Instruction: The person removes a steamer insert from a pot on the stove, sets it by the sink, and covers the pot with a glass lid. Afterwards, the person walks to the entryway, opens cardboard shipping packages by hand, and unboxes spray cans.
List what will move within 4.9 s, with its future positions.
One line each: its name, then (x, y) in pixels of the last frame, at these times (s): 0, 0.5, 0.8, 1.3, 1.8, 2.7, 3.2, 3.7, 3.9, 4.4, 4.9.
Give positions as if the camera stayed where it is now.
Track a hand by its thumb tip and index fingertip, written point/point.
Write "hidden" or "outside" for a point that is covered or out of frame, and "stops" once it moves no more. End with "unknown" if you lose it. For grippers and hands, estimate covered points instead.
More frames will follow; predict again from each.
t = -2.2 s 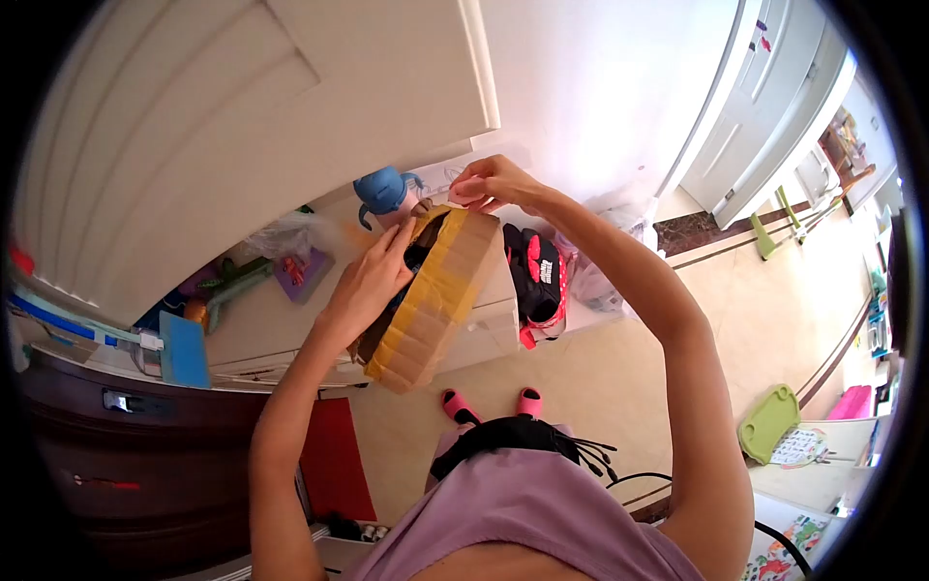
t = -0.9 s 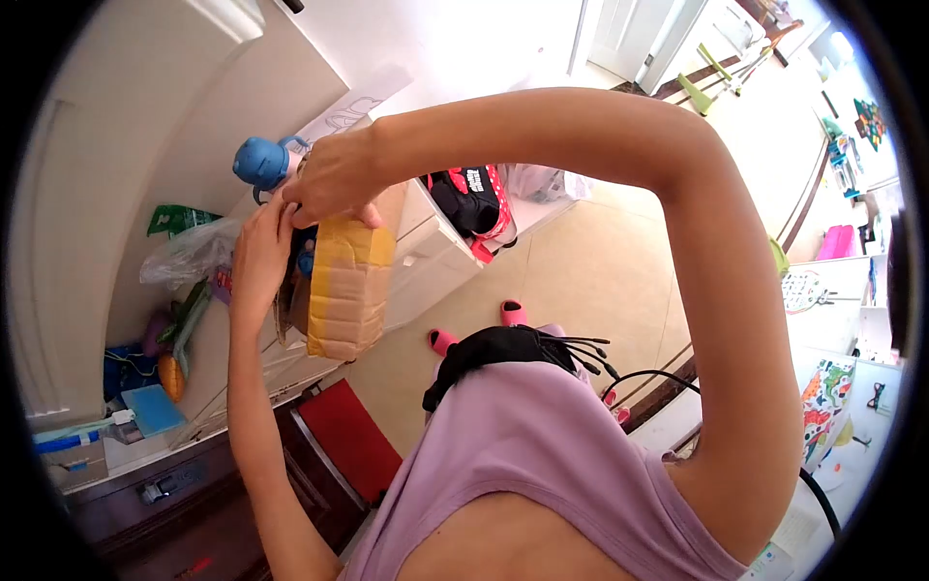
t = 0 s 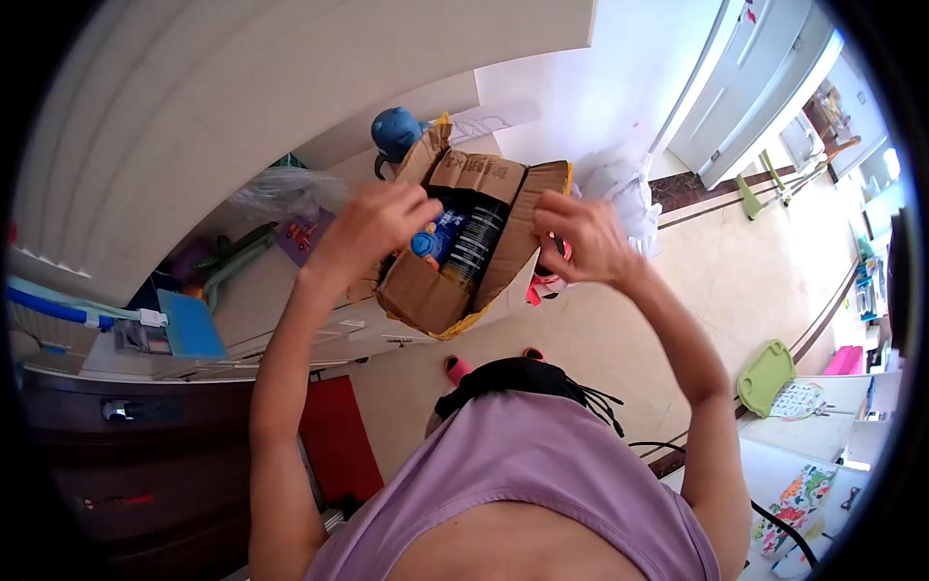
cardboard box with yellow tape: (464, 237) (451, 232) (445, 243) (447, 249) (422, 260) (422, 260) (438, 244) (440, 243) (435, 239) (440, 233) (458, 221)
small blue and orange packet: (434, 238) (434, 238) (434, 238) (434, 238) (362, 227) (274, 299) stops
black spray can with white cap: (470, 244) (470, 244) (470, 244) (470, 244) (470, 244) (458, 273) (461, 265) (444, 267) (435, 259) (426, 257) (363, 231)
left hand: (412, 215)/(428, 200) (412, 323)/(419, 298) (413, 368)/(406, 357) (403, 289)/(384, 250) (362, 258)/(345, 225) (406, 313)/(404, 290) (393, 310)/(384, 287) (398, 319)/(382, 287) (404, 324)/(384, 263) (427, 312)/(388, 267) (404, 277)/(365, 218)
right hand: (548, 244)/(553, 230) (488, 163)/(499, 139) (503, 129)/(536, 129) (461, 232)/(418, 218) (440, 194)/(402, 175) (477, 274)/(441, 264) (469, 260)/(448, 250) (488, 261)/(439, 236) (481, 253)/(436, 222) (479, 250)/(434, 218) (410, 255)/(385, 204)

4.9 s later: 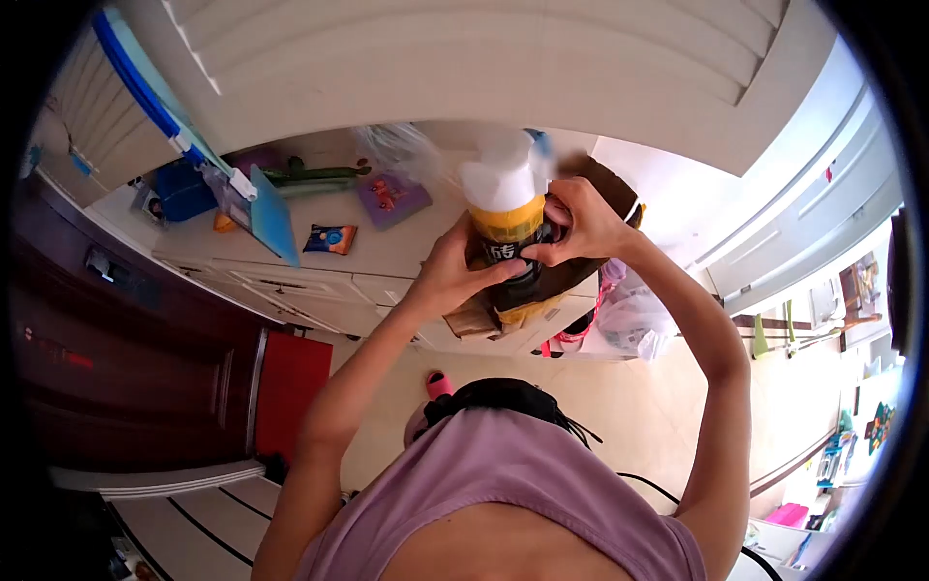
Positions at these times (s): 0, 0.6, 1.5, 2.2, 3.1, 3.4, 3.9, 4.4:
cardboard box with yellow tape: (549, 261) (549, 261) (549, 261) (549, 261) (549, 261) (510, 249) (521, 249) (521, 249)
black spray can with white cap: (508, 218) (335, 364) (235, 210) (258, 191) stops
black spray can with white cap: (518, 247) (518, 247) (518, 247) (512, 264) (510, 246) (531, 199) (516, 171) (350, 227)
left hand: (523, 272)/(500, 208) (433, 359)/(391, 245) (237, 217)/(229, 203) (257, 198)/(250, 182) (480, 302)/(493, 278) (436, 305)/(448, 285) (448, 291)/(407, 214) (428, 388)/(351, 275)
right hand: (534, 256)/(531, 205) (513, 234)/(489, 196) (530, 240)/(506, 231) (521, 241)/(506, 233) (534, 217)/(517, 215) (562, 235)/(539, 178) (495, 272)/(479, 145) (402, 271)/(344, 198)

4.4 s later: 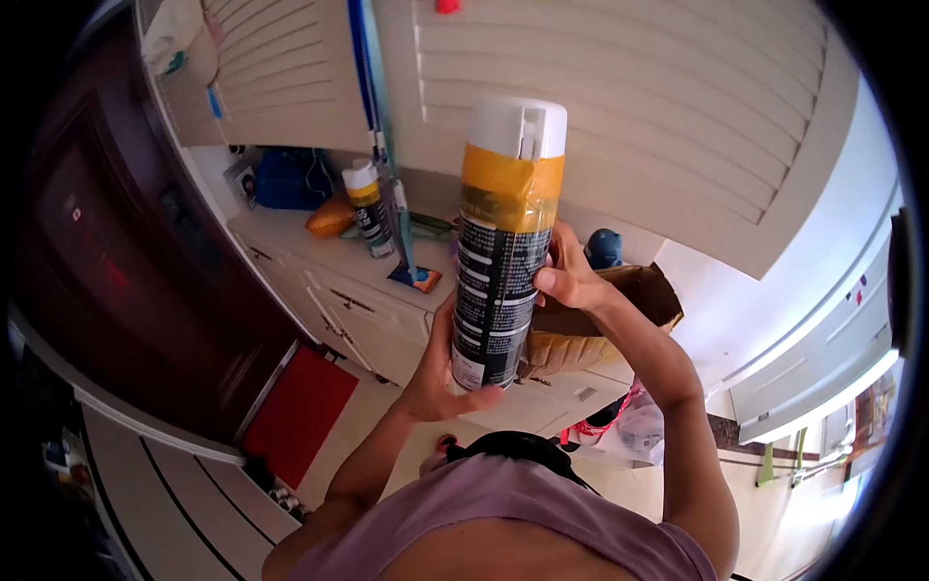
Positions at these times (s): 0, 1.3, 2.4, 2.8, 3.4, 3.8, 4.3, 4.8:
cardboard box with yellow tape: (598, 322) (598, 322) (598, 322) (598, 322) (582, 312) (575, 314) (277, 421) (203, 448)
black spray can with white cap: (504, 247) (242, 300) (341, 197) stops
small pink box cutter: hidden hidden hidden hidden hidden hidden (402, 437) (230, 435)
left hand: (503, 393)/(468, 290) (321, 341)/(294, 306) (363, 234)/(350, 209) (335, 264)/(328, 259) (666, 310)/(641, 338) (620, 356)/(602, 340) (281, 431)/(272, 419) (203, 463)/(207, 459)
right hand: (539, 281)/(493, 230) (521, 347)/(509, 288) (564, 351)/(557, 349) (659, 375)/(650, 366) (650, 352)/(664, 327) (591, 399)/(586, 356) (413, 432)/(394, 413) (230, 437)/(227, 426)

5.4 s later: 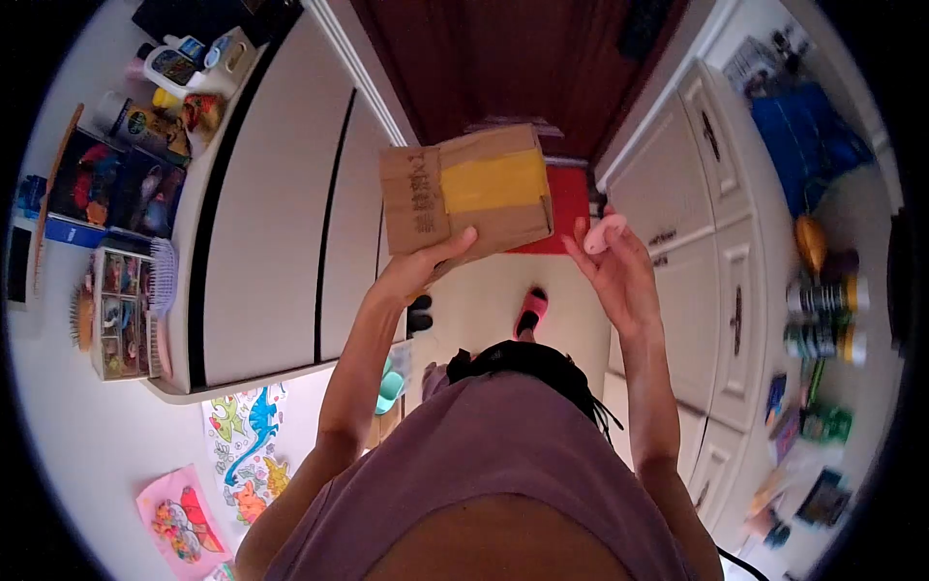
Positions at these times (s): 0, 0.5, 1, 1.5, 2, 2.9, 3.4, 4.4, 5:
cardboard box with yellow tape: (469, 196) (448, 114) (443, 75) (441, 70) (417, 72) (402, 62) (407, 71) hidden hidden
small pink box cutter: (604, 234) (574, 88) (522, 19) (511, 14) (498, 51) outside outside (556, 6) (550, 5)
left hand: (474, 232)/(461, 216) (470, 118)/(452, 123) (460, 72)/(446, 75) (460, 74)/(451, 73) (444, 69)/(425, 69) (372, 55)/(370, 56) (333, 85)/(338, 75) unknown
right hand: (614, 224)/(602, 199) (566, 84)/(555, 77) (511, 17)/(520, 12) (499, 10)/(513, 10) (492, 52)/(504, 47) outside (513, 2)/outside outside/(542, 2) outside/(539, 4)

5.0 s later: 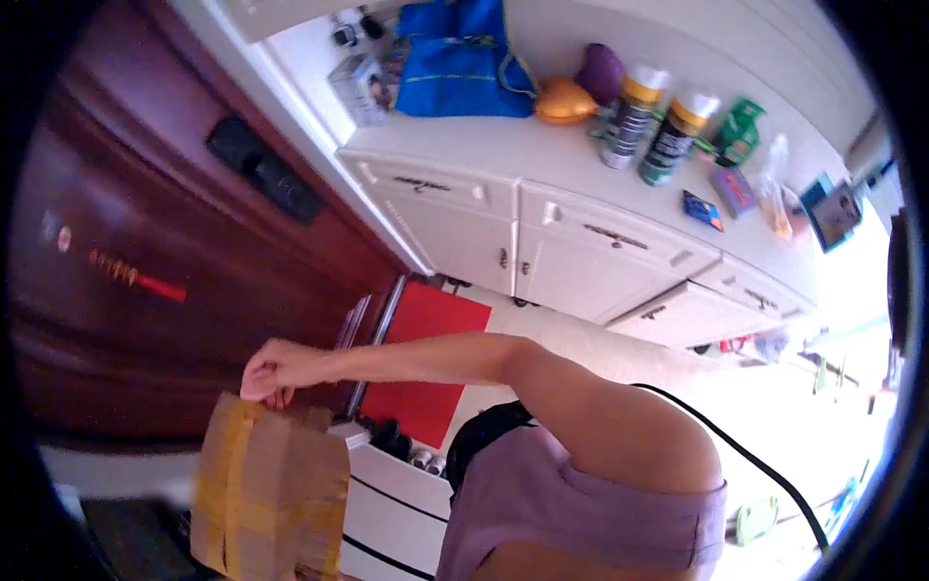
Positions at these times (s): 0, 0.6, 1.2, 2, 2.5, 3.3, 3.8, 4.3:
cardboard box with yellow tape: hidden hidden (294, 436) (309, 387) (314, 372) (311, 387) (294, 392) (319, 363)
small pink box cutter: (255, 389) (333, 358) (290, 345) (313, 337) (316, 343) (342, 340) (345, 361) (366, 314)
right hand: (247, 389)/(252, 396) (336, 367)/(333, 356) (323, 402)/(285, 372) (314, 372)/(323, 342) (320, 361)/(321, 343) (343, 361)/(347, 350) (355, 379)/(360, 366) (368, 353)/(354, 354)

